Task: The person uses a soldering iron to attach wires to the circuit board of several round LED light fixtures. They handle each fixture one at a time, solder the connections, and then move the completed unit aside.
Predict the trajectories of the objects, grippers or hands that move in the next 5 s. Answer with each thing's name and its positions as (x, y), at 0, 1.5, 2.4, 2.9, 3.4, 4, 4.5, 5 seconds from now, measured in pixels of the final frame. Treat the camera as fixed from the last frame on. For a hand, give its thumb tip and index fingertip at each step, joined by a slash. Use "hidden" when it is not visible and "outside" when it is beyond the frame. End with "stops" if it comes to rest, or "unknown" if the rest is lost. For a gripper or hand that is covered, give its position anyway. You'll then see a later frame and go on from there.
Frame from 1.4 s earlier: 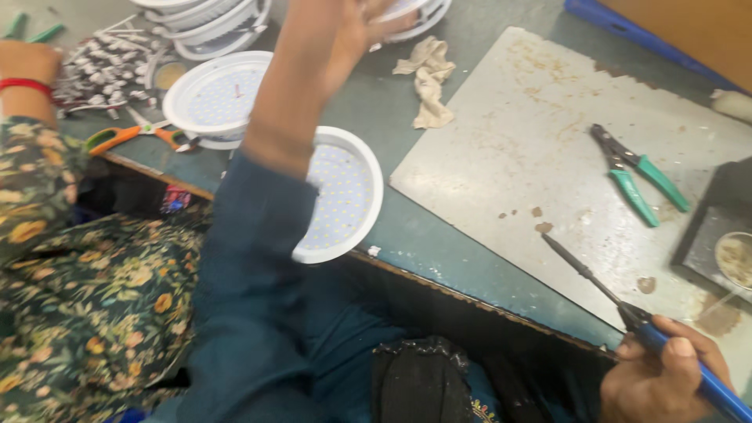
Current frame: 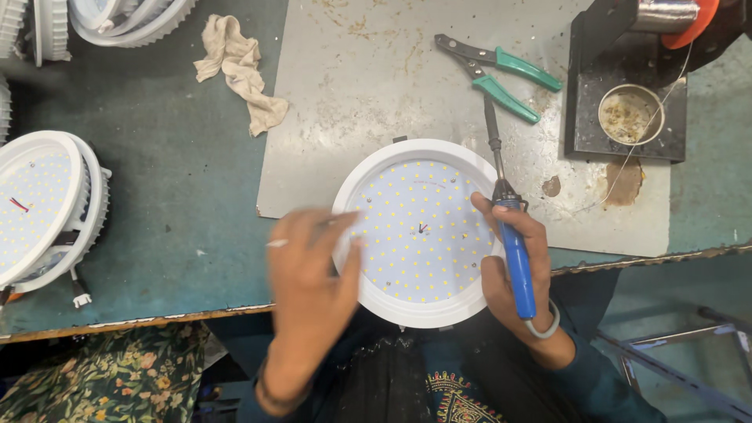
left hand: (357, 243)/(352, 215) (424, 234)/(421, 232) (408, 245)/(410, 236) (414, 244)/(415, 235) (415, 245)/(418, 239) (415, 242)/(419, 232) (421, 244)/(421, 232) (422, 244)/(419, 237)

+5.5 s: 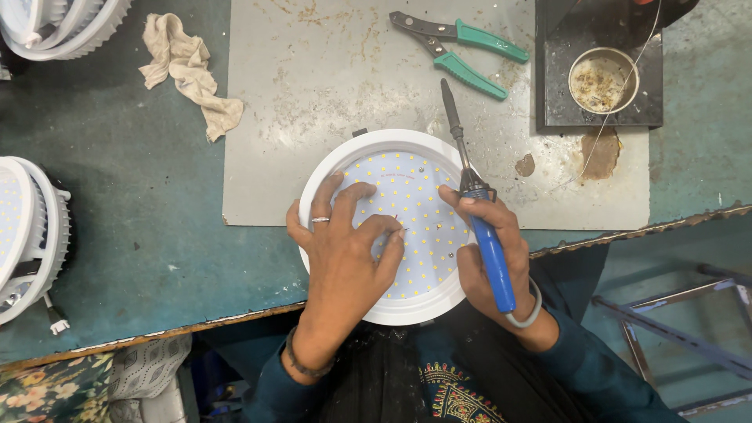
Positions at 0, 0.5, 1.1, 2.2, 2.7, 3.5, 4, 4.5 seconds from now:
blue-handled soldering iron: (476, 194) (477, 193) (489, 193) (536, 253) (531, 262) (640, 234) outside outside
left hand: (399, 237)/(394, 232) (399, 236)/(391, 233) (391, 240)/(392, 238) (383, 237)/(380, 234) (385, 238)/(381, 232) (388, 237)/(383, 229) (393, 231)/(387, 226) (396, 231)/(390, 227)
right hand: (476, 242)/(469, 204) (475, 244)/(468, 203) (475, 238)/(483, 202) (543, 251)/(536, 236) (528, 260)/(526, 241) (635, 273)/(658, 211) outside outside

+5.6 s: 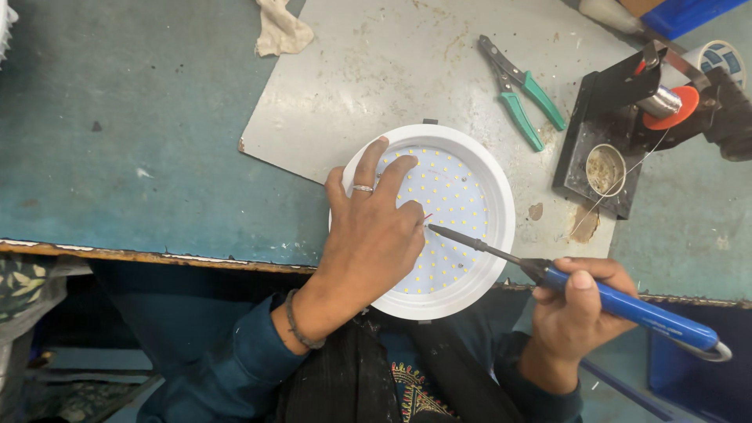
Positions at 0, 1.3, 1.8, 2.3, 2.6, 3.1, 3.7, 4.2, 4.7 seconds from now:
blue-handled soldering iron: (562, 280) (572, 279) (603, 263) (589, 237) (505, 211) (508, 205) (503, 211) (474, 196) (458, 192)
round white LED light fixture: (422, 221) (422, 219) (424, 223) (374, 235) (376, 231) (397, 211) (396, 215) (388, 216) (388, 217)
left hand: (419, 230)/(415, 219) (415, 227)/(411, 222) (388, 307)/(377, 250) (320, 202)/(328, 139) (434, 147)/(441, 121) (382, 233)/(388, 221) (399, 228)/(397, 222) (394, 224)/(389, 219) (382, 217)/(382, 214)
right hand: (584, 277)/(565, 273) (600, 276)/(582, 270) (642, 275)/(619, 263) (594, 291)/(607, 246) (457, 252)/(498, 225) (470, 249)/(499, 214) (469, 252)/(494, 223) (443, 252)/(464, 229) (433, 245)/(440, 221)

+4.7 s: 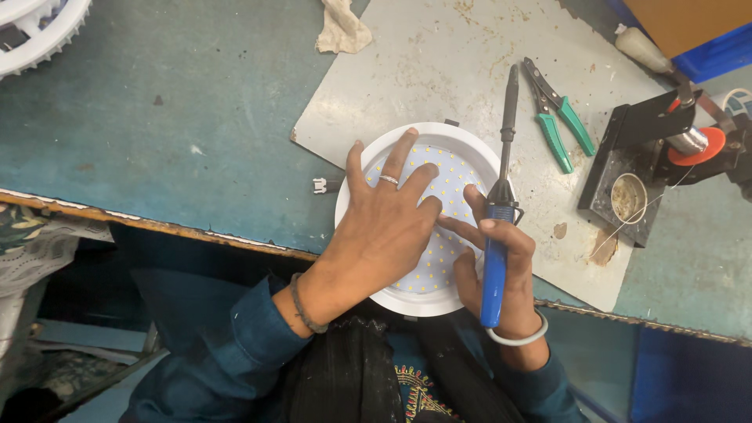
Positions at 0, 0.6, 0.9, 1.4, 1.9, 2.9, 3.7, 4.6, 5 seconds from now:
blue-handled soldering iron: (501, 202) (491, 196) (497, 199) (499, 204) (501, 197) (521, 191) (527, 195) stops
left hand: (424, 218)/(423, 215) (422, 221)/(423, 212) (426, 219)/(421, 213) (426, 221)/(421, 221) (427, 221)/(419, 218) (428, 221)/(420, 218) (438, 227)/(429, 220) stops
right hand: (466, 251)/(485, 226) (464, 237)/(470, 221) (471, 241)/(477, 226) (467, 243)/(478, 234) (468, 242)/(485, 222) (470, 248)/(508, 214) (478, 243)/(520, 217) (484, 241)/(524, 214) (486, 243)/(525, 217)

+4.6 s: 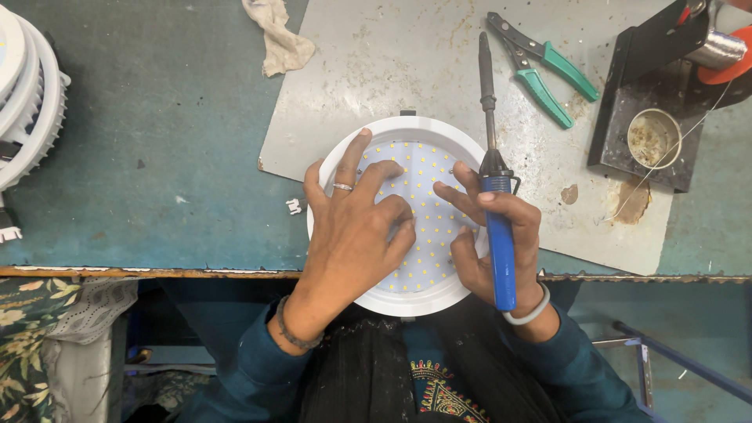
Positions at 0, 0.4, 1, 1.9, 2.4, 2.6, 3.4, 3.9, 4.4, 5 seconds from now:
blue-handled soldering iron: (495, 175) (496, 177) (498, 176) (561, 273) (543, 264) (539, 265) (547, 265) (550, 256) (644, 208) (611, 187)
round white LED light fixture: (404, 215) (406, 216) (408, 216) (404, 219) (399, 220) (399, 219) (400, 217) (398, 211) (407, 203) outside
left hand: (409, 224)/(401, 220) (407, 227)/(398, 226) (408, 228)/(401, 224) (401, 227)/(391, 231) (397, 227)/(387, 231) (398, 226)/(388, 227) (397, 226)/(387, 228) (395, 220)/(387, 220) (308, 138)/(300, 96) outside
right hand: (464, 228)/(484, 197) (465, 230)/(486, 199) (466, 230)/(487, 199) (580, 272)/(571, 257) (547, 251)/(538, 243) (542, 257)/(534, 248) (551, 258)/(540, 245) (561, 252)/(547, 239) (647, 252)/(657, 202) (616, 220)/(614, 194)

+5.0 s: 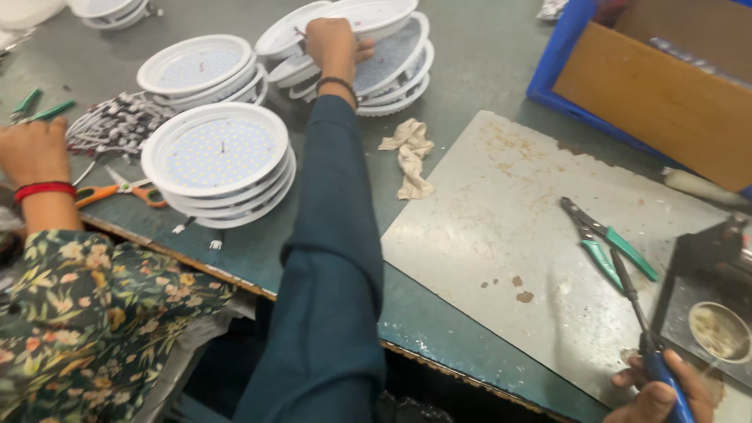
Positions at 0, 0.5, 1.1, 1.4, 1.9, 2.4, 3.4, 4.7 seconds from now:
blue-handled soldering iron: (653, 356) (638, 326) (637, 310) (634, 317) (531, 310) (618, 322) (669, 393) (642, 391)
round white LED light fixture: (358, 16) (331, 19) (331, 19) (331, 19) hidden hidden hidden hidden
stack of round white LED light fixtures: (220, 159) (220, 159) (211, 145) (239, 170) (346, 281) (484, 316) (513, 305) (511, 301)
left hand: (336, 21)/(345, 23) (280, 42)/(264, 40) (170, 154)/(179, 145) (206, 208)/(190, 185) (289, 330)/(284, 287) (407, 360)/(392, 289) (502, 321)/(518, 305) (507, 309)/(503, 308)
right hand: (659, 387)/(661, 368) (638, 357)/(650, 345) (622, 335)/(634, 319) (628, 347)/(646, 333) (532, 344)/(542, 313) (592, 389)/(624, 329) (564, 394)/(643, 415) (549, 393)/(628, 405)

